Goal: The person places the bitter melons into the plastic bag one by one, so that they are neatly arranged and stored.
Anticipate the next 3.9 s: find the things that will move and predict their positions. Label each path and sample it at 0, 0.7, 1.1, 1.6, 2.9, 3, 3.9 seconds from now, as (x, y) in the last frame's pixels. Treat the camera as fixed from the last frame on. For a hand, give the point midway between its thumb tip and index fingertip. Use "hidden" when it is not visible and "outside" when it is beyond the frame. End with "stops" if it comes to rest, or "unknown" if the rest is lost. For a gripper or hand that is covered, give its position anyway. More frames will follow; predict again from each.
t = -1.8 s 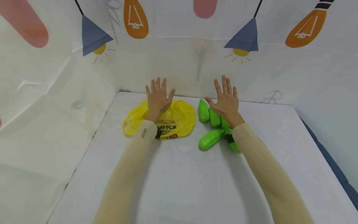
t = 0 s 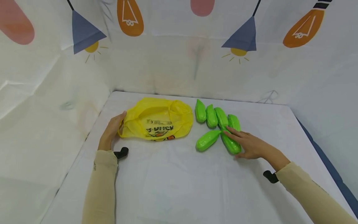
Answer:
green bitter melon: (230, 142) (230, 143) (231, 142) (226, 129) (154, 125) (151, 126) (144, 126)
right hand: (231, 146) (231, 147) (232, 145) (226, 132) (151, 128) (147, 129) (139, 129)

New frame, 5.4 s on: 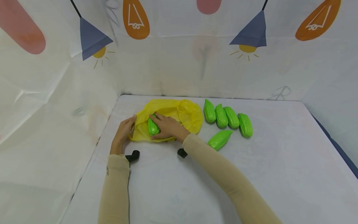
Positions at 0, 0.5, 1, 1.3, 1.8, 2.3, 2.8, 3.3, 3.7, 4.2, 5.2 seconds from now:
green bitter melon: (219, 140) (219, 140) (219, 140) (219, 140) (217, 141) (217, 141) (216, 141) (213, 141) (212, 141) (212, 140) (186, 118)
right hand: (148, 127) (153, 127) (181, 128) (199, 136) (205, 141) (214, 141) (219, 139) (215, 142) (212, 142) (212, 140) (183, 118)

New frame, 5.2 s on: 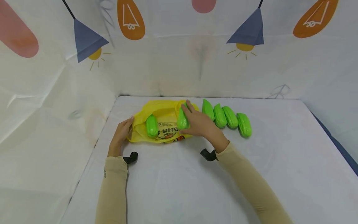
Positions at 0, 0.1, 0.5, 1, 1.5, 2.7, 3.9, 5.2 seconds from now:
green bitter melon: (183, 119) (177, 118) (162, 123) (157, 126) stops
right hand: (180, 119) (174, 119) (158, 123) (154, 127) (155, 128) (155, 127) (225, 123) (242, 126)

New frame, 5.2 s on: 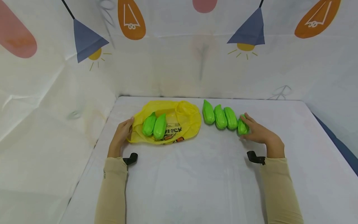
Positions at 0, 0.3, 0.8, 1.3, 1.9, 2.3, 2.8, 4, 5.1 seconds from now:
green bitter melon: (243, 126) (243, 127) (243, 127) (244, 126) (241, 119) (228, 115) (188, 116) (170, 127) (171, 126)
right hand: (243, 127) (243, 127) (244, 127) (244, 127) (243, 120) (230, 116) (188, 119) (168, 129) (169, 127)

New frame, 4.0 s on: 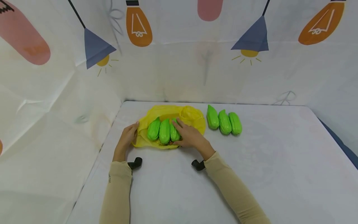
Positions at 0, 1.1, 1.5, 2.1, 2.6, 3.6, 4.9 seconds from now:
green bitter melon: (235, 124) (235, 124) (235, 124) (235, 124) (231, 123) (234, 120) (206, 102)
right hand: (172, 133) (173, 131) (190, 117) (228, 120) (231, 122) (237, 119) (207, 101)

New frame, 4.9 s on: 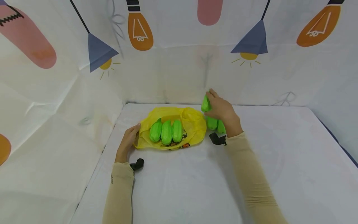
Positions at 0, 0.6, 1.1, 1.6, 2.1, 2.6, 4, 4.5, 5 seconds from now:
green bitter melon: (206, 104) (182, 121) (185, 127) stops
green bitter melon: (222, 127) (222, 127) (222, 127) (222, 127) (222, 127) (222, 127) (224, 124) (229, 123) (231, 124)
right hand: (207, 102) (182, 120) (184, 126) (184, 130) (184, 131) (184, 130) (222, 125) (230, 125) (231, 126)

